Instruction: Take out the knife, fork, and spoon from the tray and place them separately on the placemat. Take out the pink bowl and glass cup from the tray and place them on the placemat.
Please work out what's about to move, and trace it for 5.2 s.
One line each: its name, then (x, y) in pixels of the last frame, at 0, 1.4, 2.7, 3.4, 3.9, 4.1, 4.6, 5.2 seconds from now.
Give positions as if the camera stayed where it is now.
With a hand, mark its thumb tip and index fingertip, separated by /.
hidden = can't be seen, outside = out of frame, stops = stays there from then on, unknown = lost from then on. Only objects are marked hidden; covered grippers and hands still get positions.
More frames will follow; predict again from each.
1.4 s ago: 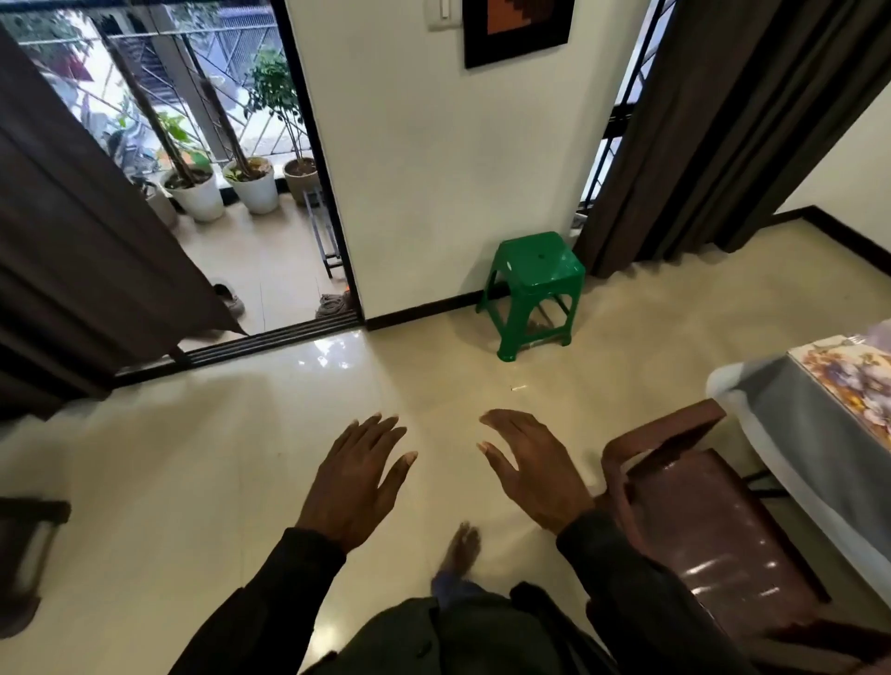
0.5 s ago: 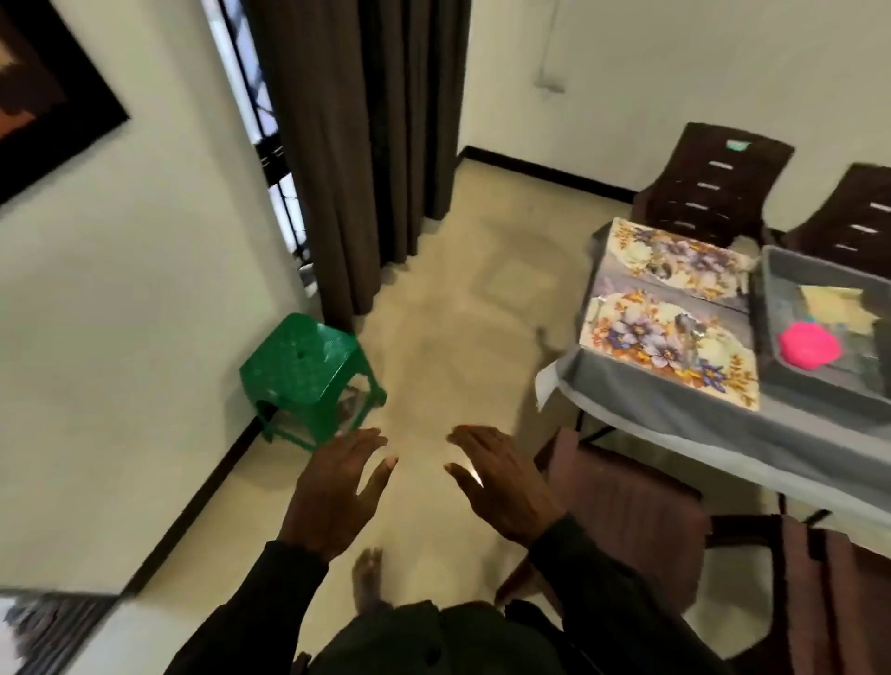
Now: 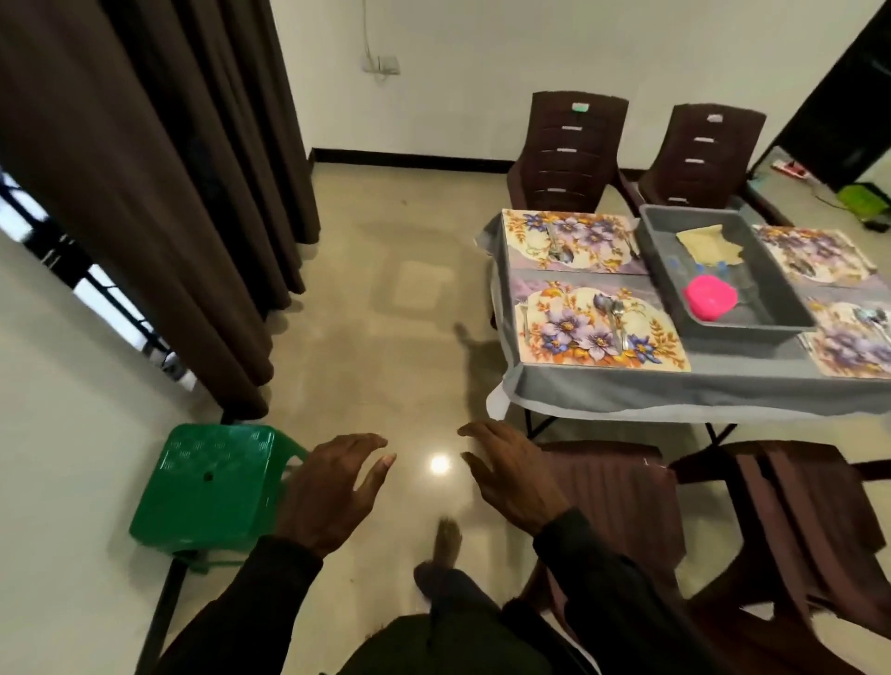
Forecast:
pink plastic bowl: (710, 295) (710, 295) (710, 295) (710, 295) (710, 295) (705, 302) (705, 300) (717, 275)
left hand: (389, 460)/(384, 446) (561, 197)/(564, 202) (630, 217)/(625, 230) (638, 209)/(637, 217) (644, 199)/(643, 206) (641, 206)/(644, 211) (641, 209)/(644, 215) (649, 210)/(648, 227)
right hand: (467, 455)/(462, 435) (596, 227)/(602, 232) (693, 282)/(696, 281) (706, 272)/(705, 275) (715, 289)/(731, 300) (718, 299)/(739, 307) (719, 299)/(731, 307) (734, 282)/(739, 286)

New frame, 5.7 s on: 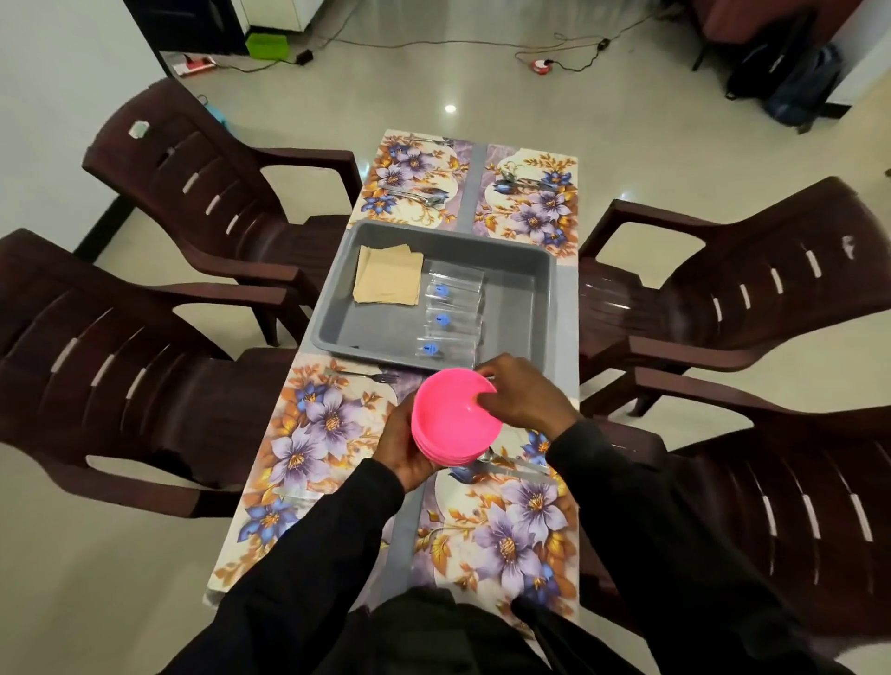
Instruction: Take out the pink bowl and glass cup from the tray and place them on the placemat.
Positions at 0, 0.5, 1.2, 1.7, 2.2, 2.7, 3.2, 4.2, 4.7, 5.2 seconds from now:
pink plastic bowl: (457, 413) (446, 461) (485, 512) (488, 526) (492, 531) (485, 530) stops
pink plastic bowl: hidden (431, 479) (347, 535) (310, 564) (296, 582) (307, 588) (289, 596) (339, 429) (345, 424) (345, 424)
pink plastic bowl: hidden hidden hidden hidden hidden hidden hidden (161, 485) (129, 516) (135, 528)
left hand: (439, 390)/(462, 399) (428, 442)/(446, 437) (327, 525)/(357, 502) (275, 547)/(306, 539) (264, 561)/(295, 549) (278, 556)/(315, 547) (237, 583)/(286, 543) (134, 454)/(167, 457) (100, 485)/(135, 484) (98, 502)/(140, 497)
right hand: (480, 395)/(472, 382) (473, 417)/(475, 422) (515, 513)/(510, 515) (513, 534)/(513, 532) (517, 539)/(520, 536) (437, 540)/(430, 542) (314, 551)/(322, 551) (370, 446)/(363, 451) (379, 439)/(374, 447) (241, 466)/(240, 469)

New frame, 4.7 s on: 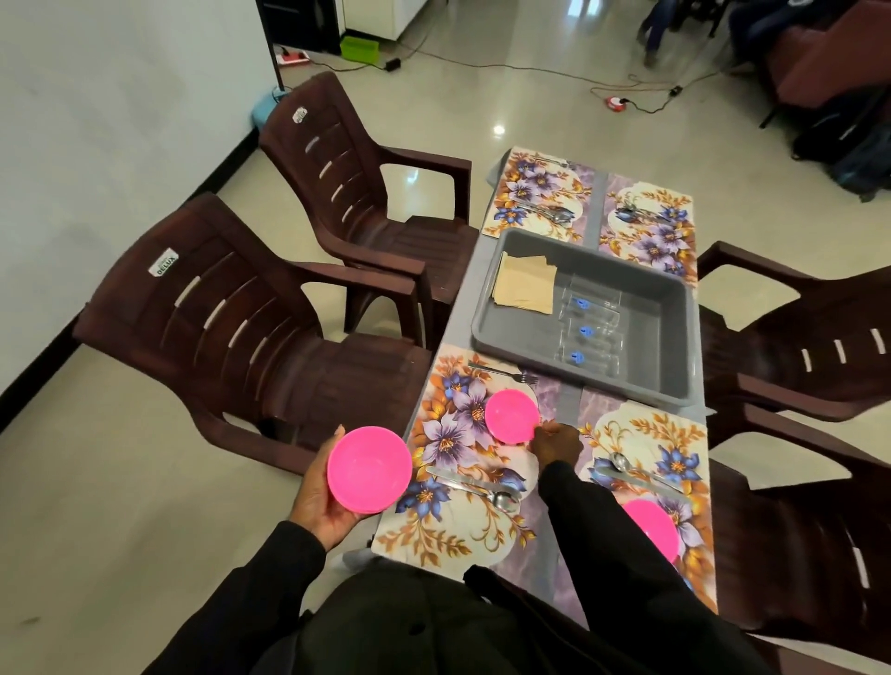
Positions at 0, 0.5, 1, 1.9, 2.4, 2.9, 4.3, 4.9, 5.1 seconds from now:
pink plastic bowl: (369, 469) (373, 480) (234, 497) outside outside outside (219, 31) outside outside
left hand: (348, 437)/(370, 441) (348, 452)/(373, 454) (184, 471)/(224, 468) outside outside outside/(5, 180) outside/(227, 20) outside outside
right hand: (537, 435)/(531, 442) (470, 439)/(465, 441) (251, 466)/(253, 467) outside outside outside/(22, 181) outside/(226, 7) outside outside

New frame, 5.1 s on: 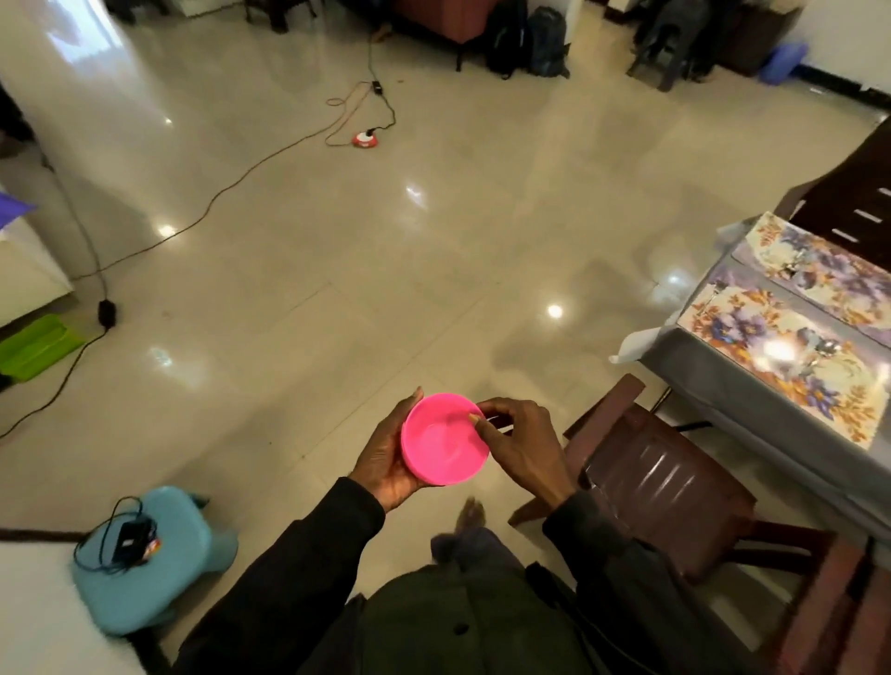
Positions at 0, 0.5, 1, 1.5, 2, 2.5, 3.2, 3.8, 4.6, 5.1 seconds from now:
pink plastic bowl: (445, 438) (511, 297) (605, 251) (682, 209) (778, 262) (774, 325) stops
pink plastic bowl: hidden hidden hidden (664, 204) (702, 194) (732, 201) (767, 201) (790, 158) (858, 265) (855, 274)
left hand: (426, 400)/(444, 410) (503, 255)/(512, 274) (610, 209)/(614, 231) (691, 171)/(694, 192) (721, 171)/(723, 180) (758, 173)/(753, 194) (794, 174)/(787, 198) (812, 138)/(813, 149) (869, 146)/(856, 169) (884, 153)/(874, 170)
right hand: (473, 416)/(468, 410) (540, 269)/(536, 271) (637, 229)/(637, 234) (719, 196)/(714, 199) (787, 263)/(783, 260) (780, 326)/(773, 331) (815, 213)/(809, 216) (814, 155)/(810, 161) (854, 268)/(849, 269) (868, 275)/(864, 283)

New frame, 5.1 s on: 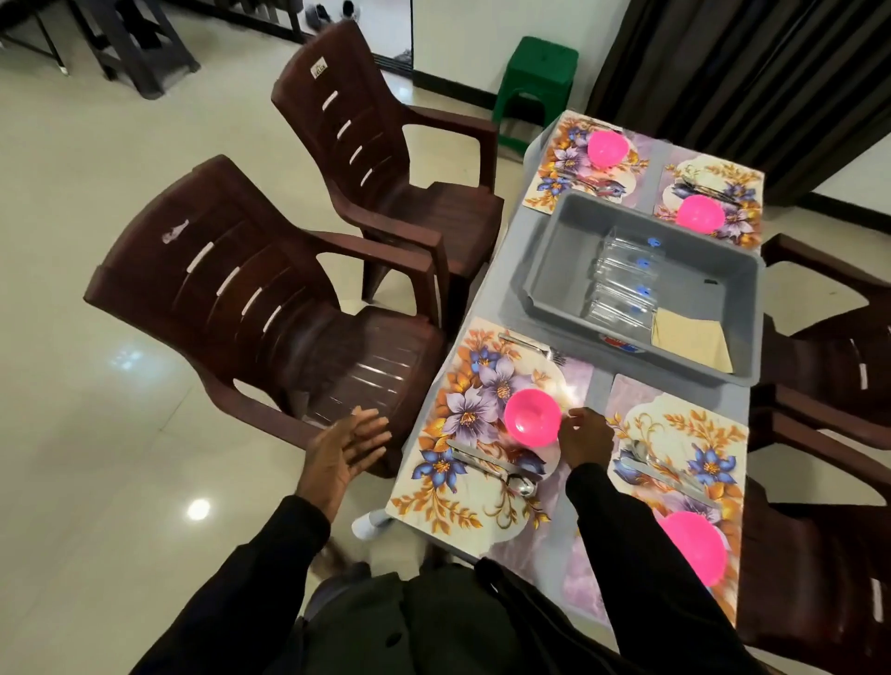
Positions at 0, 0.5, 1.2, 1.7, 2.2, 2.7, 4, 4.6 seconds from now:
left hand: (358, 413)/(376, 415) (176, 424)/(192, 419) outside outside outside outside outside outside
right hand: (565, 422)/(564, 421) (347, 399)/(341, 402) outside outside outside (33, 72)/(49, 79) outside outside

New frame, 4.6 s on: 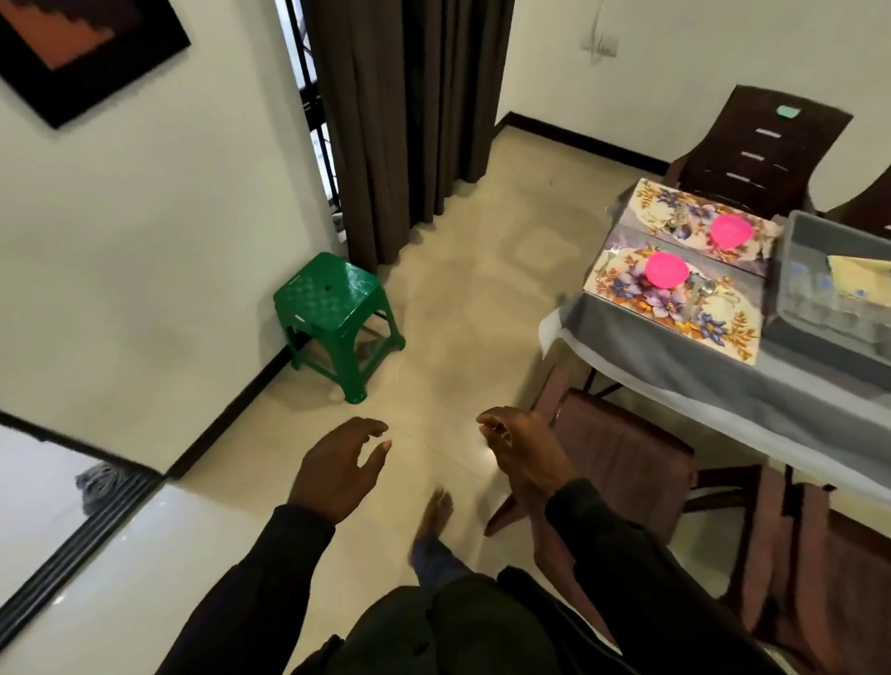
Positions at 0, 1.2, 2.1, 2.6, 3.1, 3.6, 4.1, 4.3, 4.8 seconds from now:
clear glass cup: hidden (792, 289) (792, 289) (792, 289) (792, 289) (781, 278) (782, 282) (798, 270) (834, 185)
clear glass cup: hidden (822, 296) (822, 296) (822, 296) (822, 296) (820, 291) (820, 296) (834, 294) (824, 262)
left hand: (385, 445)/(384, 431) (561, 184)/(567, 184) (685, 163)/(689, 166) (767, 182)/(769, 194) (809, 239)/(824, 246) (786, 250)/(810, 263) (784, 255)/(810, 270) (794, 247)/(821, 257) (823, 176)/(864, 171)
right hand: (484, 428)/(480, 421) (615, 224)/(614, 230) (732, 214)/(729, 222) (806, 249)/(802, 254) (806, 274)/(796, 282) (801, 287)/(829, 285) (805, 286)/(841, 294) (817, 279)/(851, 291) (806, 242)/(840, 254)

